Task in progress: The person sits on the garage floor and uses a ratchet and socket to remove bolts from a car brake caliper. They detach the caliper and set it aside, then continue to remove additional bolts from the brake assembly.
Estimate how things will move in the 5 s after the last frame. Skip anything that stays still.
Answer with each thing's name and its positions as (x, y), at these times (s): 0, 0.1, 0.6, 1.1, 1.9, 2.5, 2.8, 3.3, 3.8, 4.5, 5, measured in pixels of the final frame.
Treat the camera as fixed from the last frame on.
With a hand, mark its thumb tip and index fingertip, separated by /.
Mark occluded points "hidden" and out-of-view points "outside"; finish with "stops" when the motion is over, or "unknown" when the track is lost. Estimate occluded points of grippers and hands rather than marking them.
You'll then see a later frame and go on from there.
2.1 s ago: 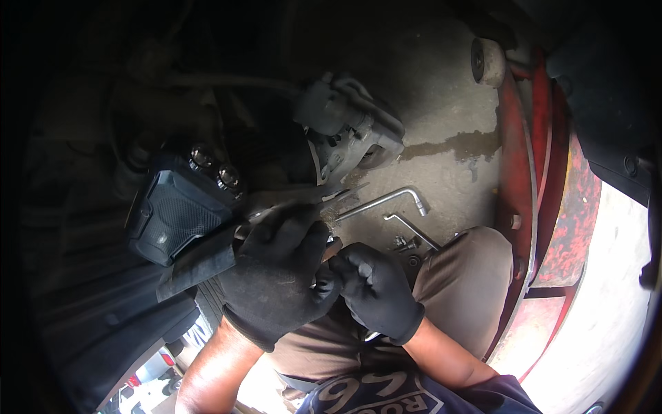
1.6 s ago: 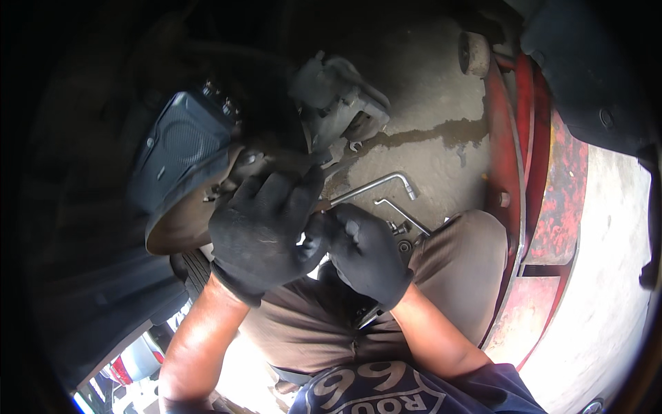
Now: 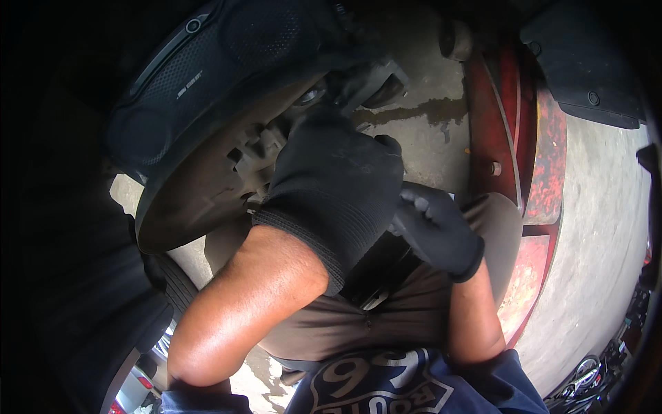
chrome lug nut: hidden hidden hidden hidden hidden hidden (486, 216) (356, 164) hidden hidden (382, 175)
left hand: (375, 177)/(376, 161) (377, 167)/(375, 156) (367, 163)/(366, 146) (376, 159)/(373, 143) (350, 160)/(374, 139) (361, 152)/(392, 131) (361, 153)/(386, 123) (396, 121)/(360, 109) (379, 117)/(359, 109) (389, 128)/(353, 128) (392, 129)/(355, 129)
right hand: (381, 207)/(378, 202) (400, 188)/(410, 177) (370, 190)/(370, 182) (407, 140)/(412, 137) (413, 249)/(417, 241) (409, 242)/(413, 233) (484, 211)/(479, 199) (348, 176)/(369, 164) (349, 164)/(361, 163) (346, 163)/(349, 161) (380, 180)/(378, 166)

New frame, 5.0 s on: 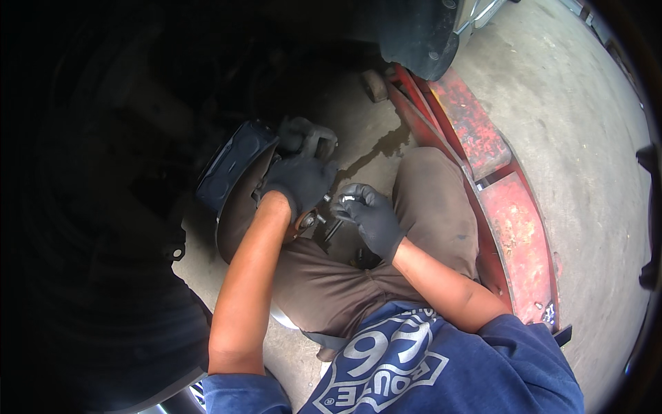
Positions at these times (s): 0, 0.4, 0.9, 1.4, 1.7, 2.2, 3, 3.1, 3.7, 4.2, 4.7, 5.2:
chrome lug nut: (348, 199) (332, 202) (335, 200) (333, 202) (333, 203) (332, 202) (338, 201) (339, 202) (337, 202) (332, 203) (325, 199) (332, 200)
right hand: (347, 202)/(343, 195) (332, 210)/(338, 200) (328, 205)/(334, 201) (327, 206)/(336, 199) (329, 206)/(337, 201) (333, 192)/(333, 201) (333, 204)/(340, 198) (333, 202)/(340, 200) (334, 198)/(337, 200) (323, 211)/(332, 193) (319, 200)/(325, 186) (322, 202)/(329, 194)

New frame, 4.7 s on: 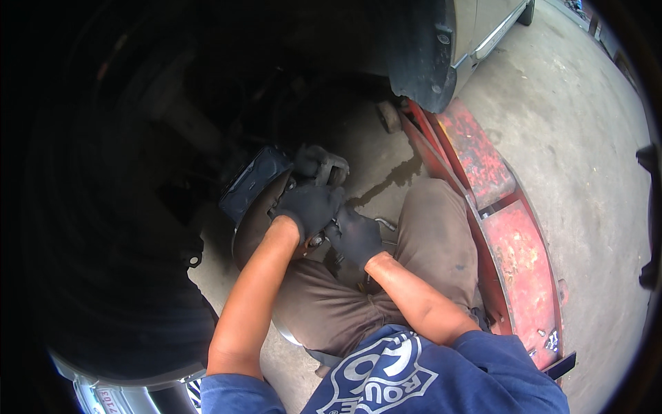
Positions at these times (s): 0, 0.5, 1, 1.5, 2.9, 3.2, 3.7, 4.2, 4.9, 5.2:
chrome lug nut: (335, 223) (341, 223) hidden hidden (341, 229) (341, 229) (346, 237) (346, 236) hidden hidden
left hand: (340, 196)/(333, 202) (341, 192)/(333, 200) (342, 197)/(332, 203) (339, 193)/(324, 202) (314, 225)/(298, 200) (349, 246)/(339, 237) (356, 249)/(364, 245) (359, 245)/(369, 245) (359, 285)/(372, 281) (368, 280)/(371, 276)
right hand: (329, 223)/(336, 211) (332, 225)/(340, 218) (329, 225)/(339, 216) (328, 219)/(322, 225) (337, 217)/(322, 219) (331, 218)/(322, 223) (328, 221)/(328, 224) stops

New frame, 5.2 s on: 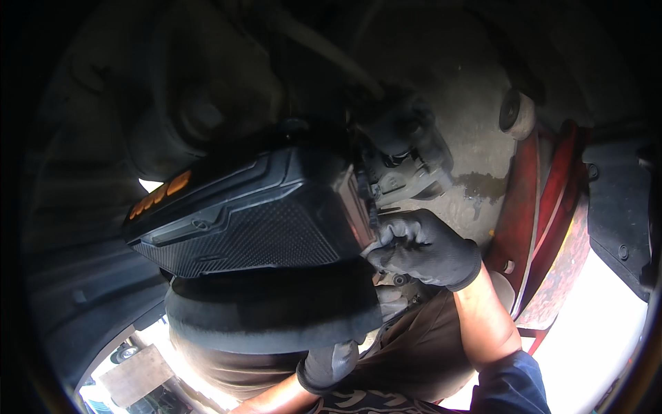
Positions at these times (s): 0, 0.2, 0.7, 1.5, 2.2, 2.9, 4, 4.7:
left hand: (358, 327)/(364, 311) (359, 314)/(368, 298) (360, 317)/(364, 300) (353, 337)/(392, 289) (350, 296)/(372, 245) (369, 288)/(385, 244) (366, 289)/(392, 250) (366, 285)/(395, 252)
right hand: (369, 262)/(365, 254) (370, 261)/(361, 252) (372, 261)/(365, 258) (371, 297)/(359, 285) (385, 299)/(356, 289) (393, 295)/(371, 273) (380, 281)/(341, 283) (360, 299)/(352, 292)

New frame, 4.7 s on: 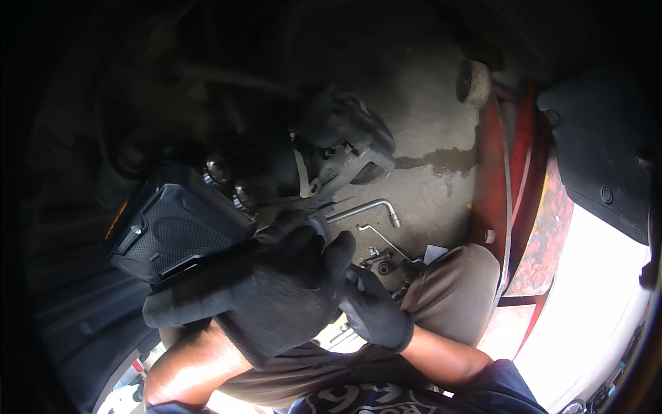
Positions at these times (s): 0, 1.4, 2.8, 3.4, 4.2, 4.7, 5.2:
round metal bearing ring: (384, 267) (384, 267) (384, 267) hidden hidden (342, 277) (331, 253)
left hand: (324, 277)/(343, 240) (319, 272)/(335, 233) (352, 265)/(348, 248) (348, 270)/(364, 241) (349, 271)/(357, 239) (332, 256)/(355, 242) (334, 253)/(357, 241)
right hand: (329, 292)/(321, 286) (325, 286)/(323, 284) (390, 253)/(402, 256) (381, 265)/(389, 260) (371, 265)/(377, 259) (331, 291)/(363, 277) (312, 264)/(343, 244)

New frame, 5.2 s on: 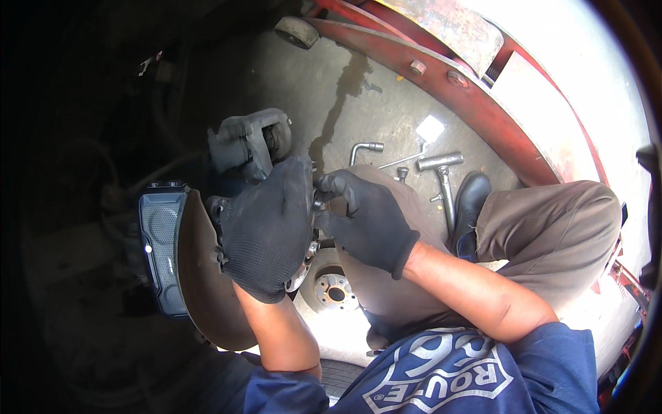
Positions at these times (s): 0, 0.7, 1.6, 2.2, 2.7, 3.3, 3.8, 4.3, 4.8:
chrome lug nut: hidden (352, 201) (339, 204) (332, 206) (330, 211) (327, 216) (324, 222) (326, 220) (327, 218)
left hand: (296, 186)/(301, 165) (303, 180)/(299, 169) (302, 178)/(299, 167) (301, 185)/(300, 162) (301, 188)/(297, 166) (293, 210)/(293, 157) (300, 196)/(293, 165) (301, 186)/(293, 167) (303, 185)/(295, 167)
right hand: (316, 220)/(321, 186) (356, 215)/(352, 199) (329, 205)/(337, 213) (331, 211)/(338, 208) (334, 216)/(337, 195) (324, 233)/(333, 216) (320, 227)/(332, 239) (317, 218)/(333, 224) (320, 215)/(334, 233)

